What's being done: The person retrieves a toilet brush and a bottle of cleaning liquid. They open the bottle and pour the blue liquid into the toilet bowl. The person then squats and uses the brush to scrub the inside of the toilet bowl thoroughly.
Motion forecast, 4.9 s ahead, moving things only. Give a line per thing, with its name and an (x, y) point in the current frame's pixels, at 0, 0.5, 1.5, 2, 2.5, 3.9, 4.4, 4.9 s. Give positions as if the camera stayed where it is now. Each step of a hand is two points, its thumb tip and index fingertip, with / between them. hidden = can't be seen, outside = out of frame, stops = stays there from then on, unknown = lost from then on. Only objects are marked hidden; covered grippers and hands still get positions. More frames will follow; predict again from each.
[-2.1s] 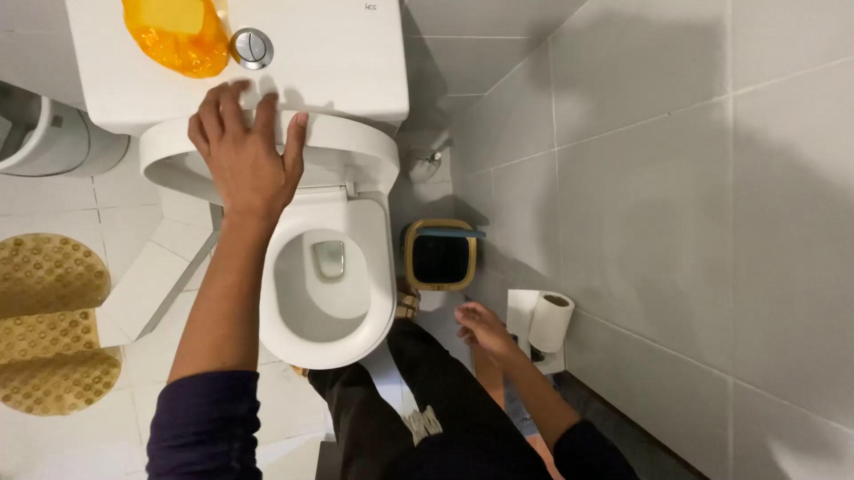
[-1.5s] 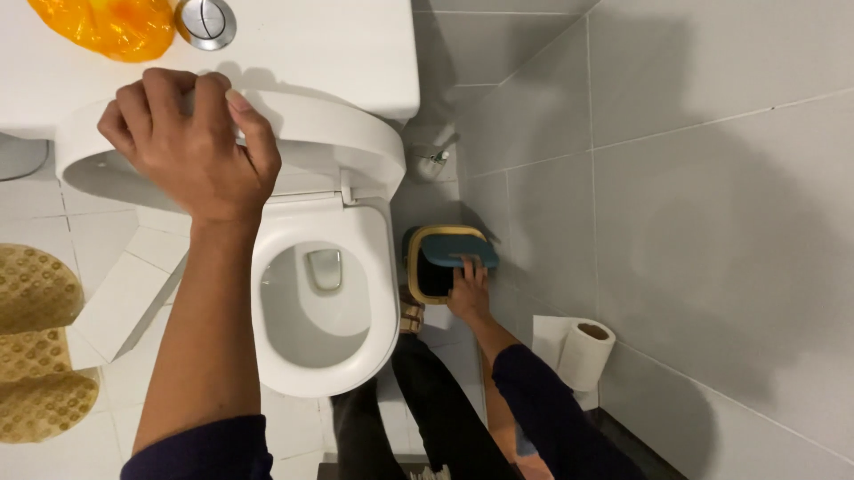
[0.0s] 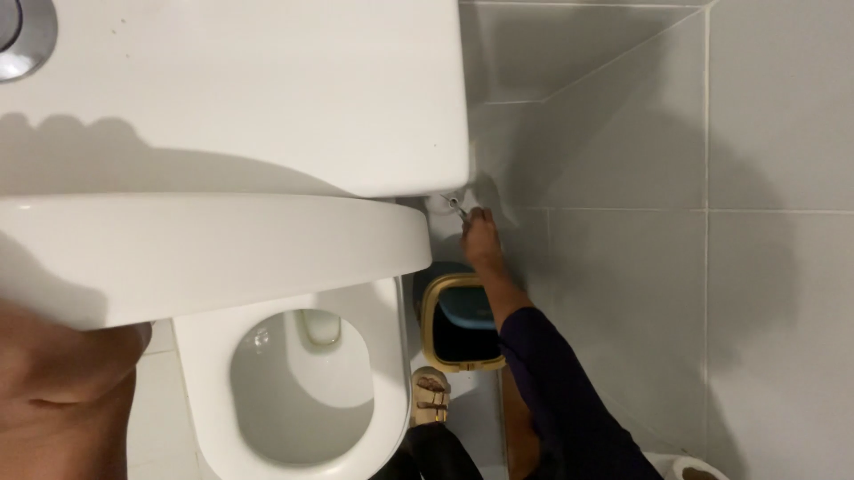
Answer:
green and white toilet brush: (462, 211) (478, 240) (547, 376) outside outside outside hidden hidden
white plastic brush holder: (447, 205) (460, 193) (517, 250) (540, 415) outside outside outside outside
white toilet lid: (203, 249) (196, 253) (121, 282) stops
teal trash bin lid: (467, 307) (476, 314) (515, 320) stops
right hand: (466, 221)/(471, 217) (476, 259)/(480, 249) (529, 448)/(524, 415) outside outside outside outside outside

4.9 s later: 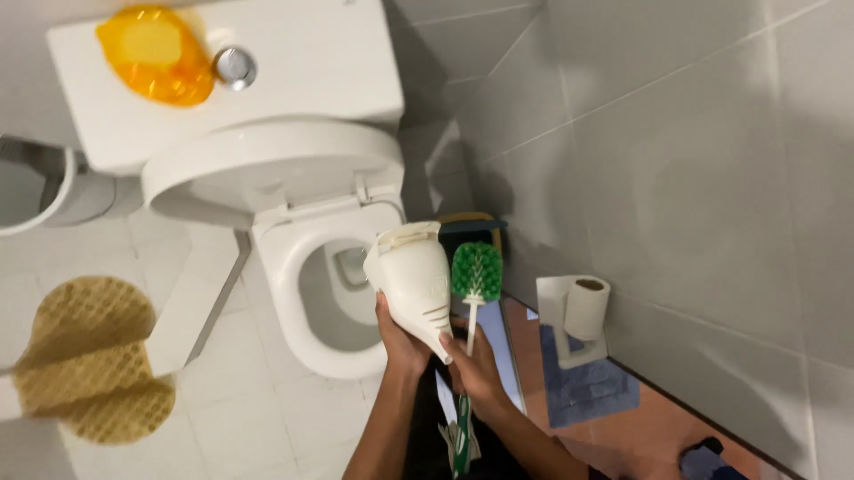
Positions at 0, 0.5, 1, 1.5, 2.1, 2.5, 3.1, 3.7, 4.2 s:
green and white toilet brush: (471, 333) (513, 235) (477, 185) (468, 169) (497, 169) (465, 192) (393, 311) (388, 345) (403, 325)
white plastic brush holder: (411, 283) (467, 179) (446, 158) (448, 145) (474, 142) (440, 115) hidden hidden hidden
white toilet lid: (274, 169) (274, 169) hidden hidden hidden (288, 182) (240, 145) stops
yellow sponge in orange wrapper: (153, 53) (153, 53) (153, 53) (153, 53) (153, 53) (153, 53) (153, 53) (191, 28) (155, 43)
left hand: (379, 290)/(410, 270) (444, 187)/(452, 203) unknown
right hand: (441, 329)/(445, 318) (494, 227)/(494, 235) (464, 174)/(475, 184) (458, 161)/(467, 169) (488, 155)/(494, 156) (459, 193)/(460, 200) (396, 328)/(393, 318) (385, 371)/(394, 354) (396, 352)/(405, 342)

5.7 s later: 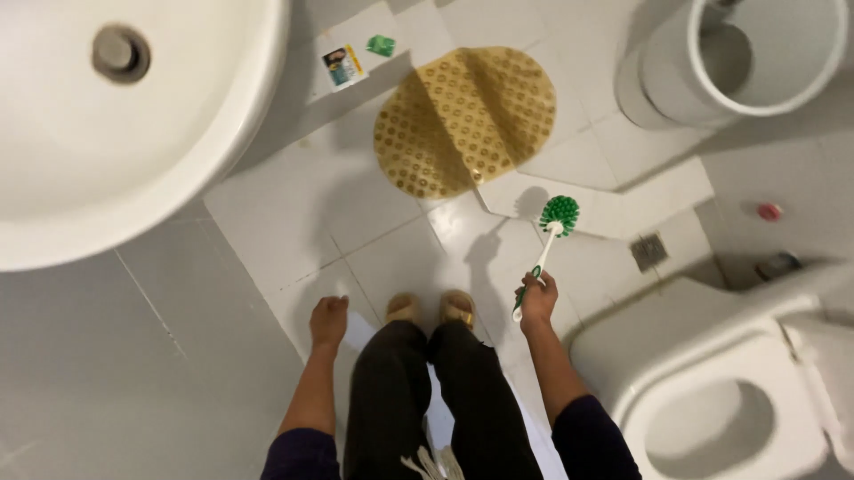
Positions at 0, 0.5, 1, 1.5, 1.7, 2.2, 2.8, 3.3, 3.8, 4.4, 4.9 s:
green and white toilet brush: (544, 253) (447, 104) (406, 152) (403, 158) (404, 157) (392, 162) (389, 155) (483, 158) outside outside outside
white cleaner bottle: hidden outside outside outside outside outside (32, 210) (443, 256) outside outside outside
blue bottle cap: hidden hidden hidden hidden outside outside outside (416, 192) outside outside outside
left hand: (344, 301)/(335, 304) (147, 210)/(121, 221) outside outside outside outside outside (479, 208)/(463, 163) outside outside outside
right hand: (528, 279)/(537, 275) (441, 158)/(453, 139) (423, 198)/(425, 185) (421, 202)/(423, 183) (421, 202)/(424, 183) (410, 203)/(412, 185) (398, 197)/(399, 186) (480, 269)/(466, 212) outside outside outside

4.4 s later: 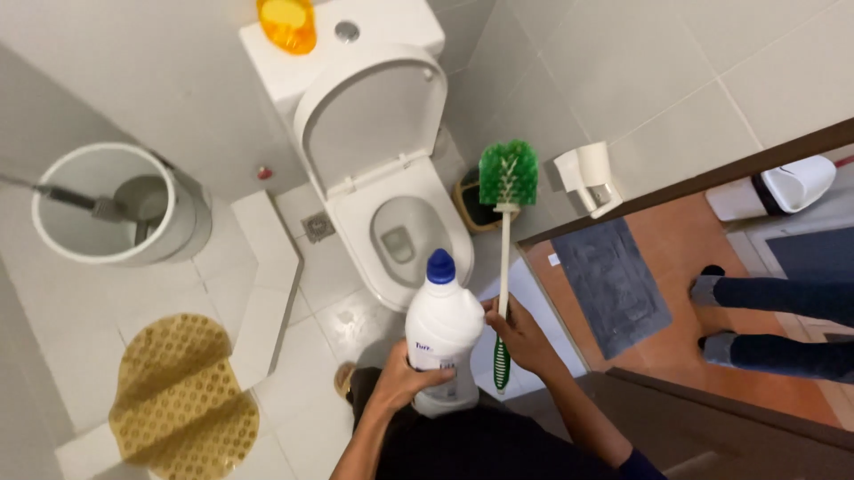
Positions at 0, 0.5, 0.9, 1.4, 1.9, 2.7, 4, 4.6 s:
green and white toilet brush: (504, 264) (459, 227) (532, 186) (512, 150) (490, 124) (419, 103) (455, 143) (545, 113)
white cleaner bottle: (443, 340) (478, 277) (400, 148) (349, 93) (407, 186) (395, 225) (436, 235) (460, 238)
blue bottle cap: (440, 267) (526, 220) (393, 63) (330, 3) (393, 129) (343, 191) (432, 203) (479, 181)
white toilet lid: (371, 117) (371, 117) (371, 117) (371, 117) (371, 117) (407, 100) (378, 77) (378, 77)
left hand: (456, 373)/(450, 346) (463, 299)/(472, 245) (427, 158)/(370, 112) (389, 111)/(358, 97) (441, 187)/(382, 156) (427, 216)/(404, 220) (460, 236)/(428, 223) (481, 238)/(450, 219)
right hand: (486, 315)/(489, 322) (486, 279)/(487, 271) (523, 217)/(519, 225) (521, 181)/(516, 181) (478, 165)/(481, 157) (419, 127)/(421, 114) (453, 206)/(475, 191) (489, 189)/(518, 175)

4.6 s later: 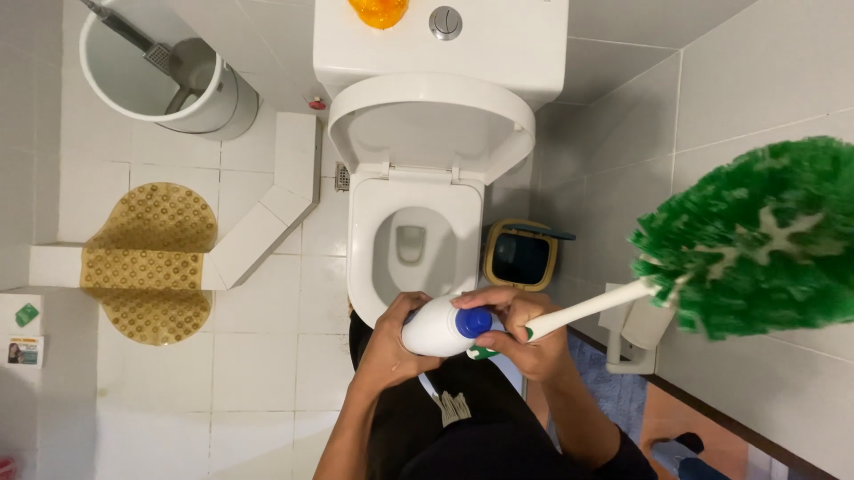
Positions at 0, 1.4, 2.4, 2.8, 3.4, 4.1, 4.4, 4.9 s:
green and white toilet brush: (607, 300) (552, 215) (546, 243) (607, 135) outside (581, 64) (590, 230) (568, 251)
white cleaner bottle: (438, 328) (458, 321) (452, 336) (450, 335) (434, 351) (424, 358) (417, 354) (429, 339)
blue bottle cap: (474, 321) (522, 303) (543, 312) (540, 210) (521, 58) (516, 62) stops
left hand: (449, 361)/(431, 314) (444, 365)/(422, 319) (443, 375)/(421, 330) (449, 371)/(423, 325) (438, 384)/(411, 347) (433, 385)/(406, 346) (427, 377)/(400, 337) (438, 363)/(414, 322)
right hand: (476, 342)/(523, 346) (515, 309)/(560, 316) (533, 338)/(524, 307) (541, 219)/(551, 202) (512, 68)/(527, 52) (565, 105)/(571, 125) (575, 246)/(571, 257) (558, 270)/(563, 257)

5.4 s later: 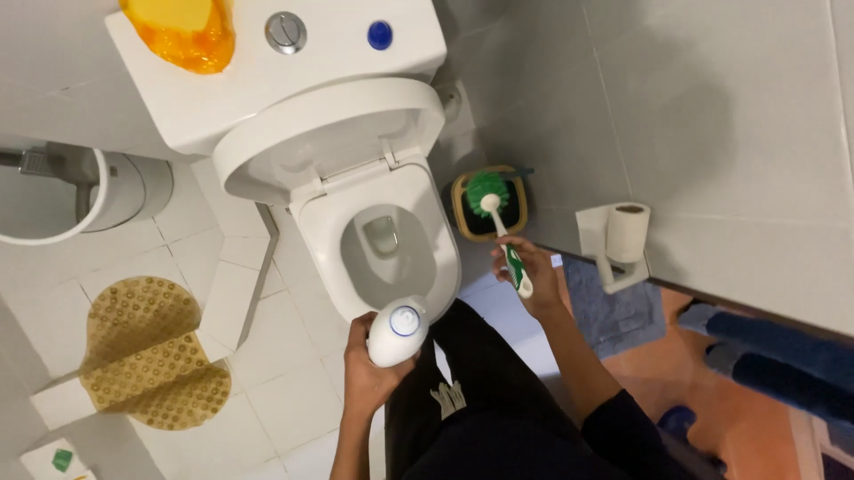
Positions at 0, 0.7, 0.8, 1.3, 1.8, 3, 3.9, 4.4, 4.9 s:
green and white toilet brush: (500, 229) (460, 339) (463, 329) (525, 309) (519, 339) (474, 357) (458, 347) (476, 288) (407, 345)
white cleaner bottle: (398, 332) (420, 349) (425, 355) (474, 333) (586, 356) (526, 353) (501, 334) (496, 359) (439, 320)
white toilet lid: (331, 136) (331, 136) (331, 136) (331, 136) (331, 136) (319, 101) (303, 105) stops
white toilet seat: (380, 249) (380, 249) (380, 249) (380, 249) (386, 253) (336, 148) (335, 161) stops
left hand: (416, 352)/(382, 320) (430, 381)/(409, 320) (430, 387)/(416, 325) (420, 317)/(435, 300) (402, 341)/(398, 313) (253, 140)/(265, 132) (452, 355)/(439, 292) (475, 401)/(475, 326) (411, 336)/(414, 317)
right hand: (525, 245)/(500, 241) (423, 376)/(421, 315) (422, 374)/(421, 322) (461, 378)/(465, 322) (582, 388)/(574, 372) (502, 387)/(523, 333) (483, 370)/(503, 307) (513, 337)/(490, 307) (437, 343)/(428, 310)

